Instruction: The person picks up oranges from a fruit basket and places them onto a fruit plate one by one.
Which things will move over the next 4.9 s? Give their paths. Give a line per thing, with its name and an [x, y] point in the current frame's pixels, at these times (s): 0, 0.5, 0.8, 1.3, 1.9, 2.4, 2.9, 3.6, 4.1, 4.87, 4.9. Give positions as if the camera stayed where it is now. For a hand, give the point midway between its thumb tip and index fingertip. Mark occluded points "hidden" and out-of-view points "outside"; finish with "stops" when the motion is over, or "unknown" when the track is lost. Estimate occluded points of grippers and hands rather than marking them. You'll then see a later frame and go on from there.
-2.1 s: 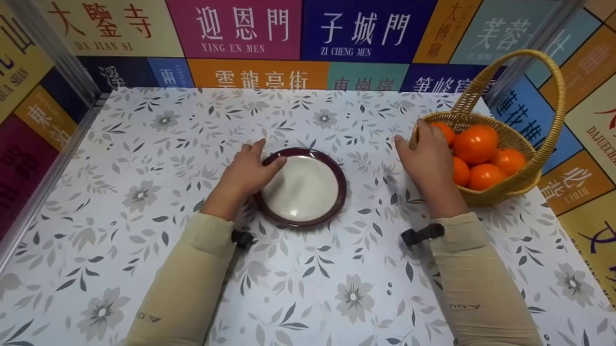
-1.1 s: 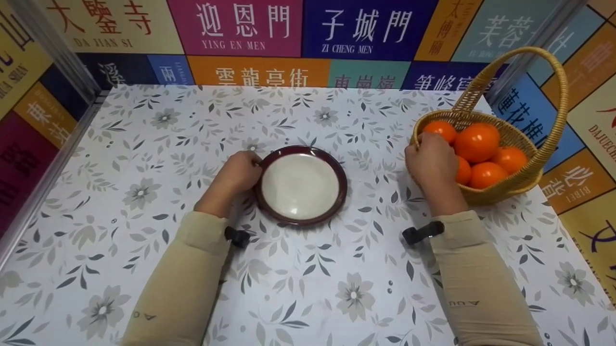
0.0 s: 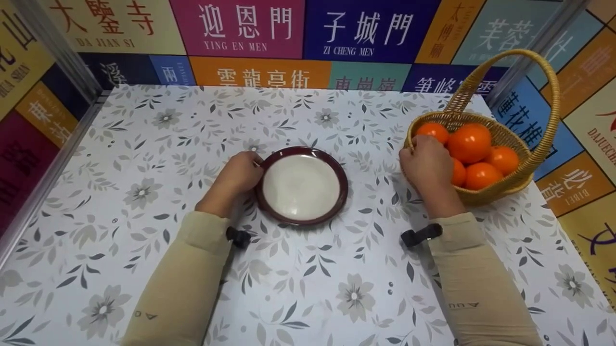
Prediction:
wicker basket with handle: [472, 158] [464, 157] [458, 155] [447, 154] [433, 153] [422, 149] [411, 147] [399, 146] [394, 146] stops
orange: [470, 142] [462, 141] [456, 140] [445, 138] [431, 139] [419, 137] [409, 135] [396, 133] stops
orange: [456, 172] [450, 171] [446, 172] [438, 172] [430, 172] [422, 170] [415, 166] [407, 163] [404, 162] hidden hidden
orange: [431, 136] [424, 136] [419, 135] [408, 137] [395, 138] [383, 139] [374, 140] [362, 143] [358, 144] stops
right hand: [416, 148] [410, 149] [406, 150] [397, 154] [387, 156] [380, 159] [375, 162] [370, 166] [368, 168] [371, 163] [371, 162]

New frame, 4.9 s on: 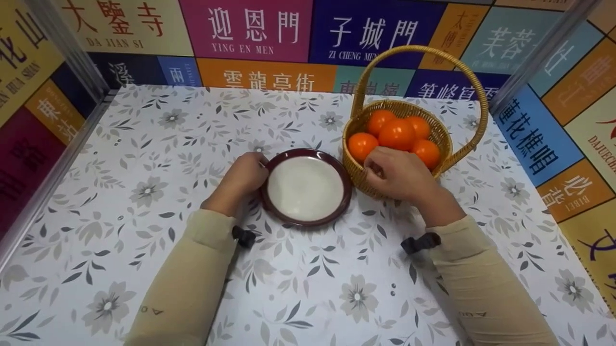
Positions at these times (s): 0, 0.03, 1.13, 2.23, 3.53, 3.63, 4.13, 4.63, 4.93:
orange: [396, 136] [396, 136] [395, 137] [395, 136] [380, 130] [373, 131] [343, 139] [319, 146] [308, 154]
right hand: [375, 166] [375, 165] [388, 125] [393, 130] [377, 124] [371, 125] [342, 134] [318, 142] [308, 151]

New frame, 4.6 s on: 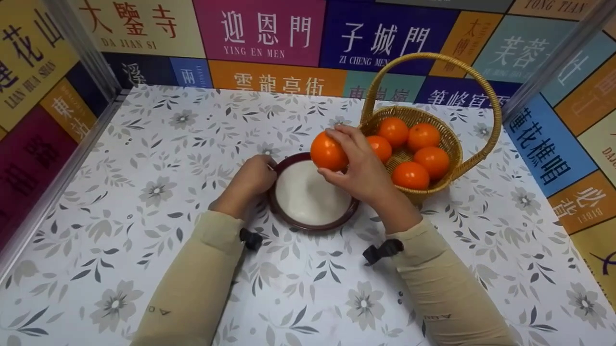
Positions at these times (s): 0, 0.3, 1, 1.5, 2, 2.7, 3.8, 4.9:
orange: [329, 151] [318, 158] [306, 173] [302, 180] [299, 182] [298, 184] [288, 195] [288, 195]
right hand: [328, 147] [317, 155] [304, 170] [299, 177] [297, 180] [297, 180] [305, 167] [372, 145]

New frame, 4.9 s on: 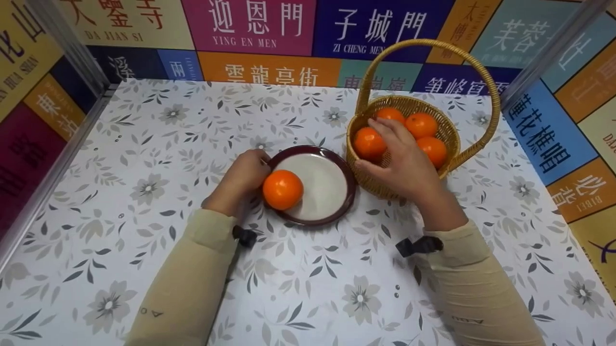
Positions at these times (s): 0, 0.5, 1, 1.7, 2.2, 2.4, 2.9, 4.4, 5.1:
orange: [405, 167] [405, 167] [405, 167] [398, 165] [398, 165] [397, 165] [395, 164] [363, 136] [324, 142]
right hand: [366, 137] [393, 135] [398, 147] [394, 156] [394, 158] [394, 156] [394, 155] [364, 121] [325, 129]

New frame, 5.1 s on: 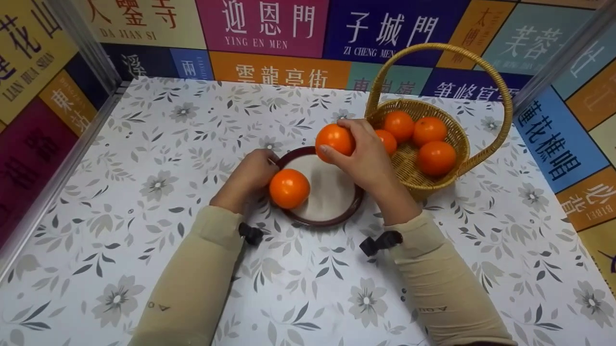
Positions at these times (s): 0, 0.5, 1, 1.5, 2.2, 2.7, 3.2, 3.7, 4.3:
orange: [335, 143] [323, 151] [320, 156] [317, 161] [316, 163] [316, 164] [319, 168] stops
right hand: [335, 131] [322, 142] [320, 148] [316, 153] [315, 157] [316, 159] [318, 161] [319, 156] [347, 127]

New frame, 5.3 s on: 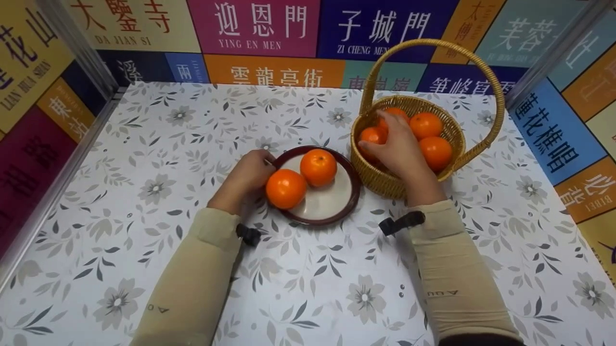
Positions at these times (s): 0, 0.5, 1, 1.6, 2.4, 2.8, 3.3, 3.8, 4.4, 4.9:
orange: [374, 141] [374, 141] [373, 142] [373, 143] [374, 144] [379, 143] [381, 139] [373, 142] [354, 165] [345, 175]
right hand: [375, 121] [373, 129] [374, 134] [376, 135] [378, 138] [383, 135] [384, 132] [376, 134] [357, 158] [348, 170]

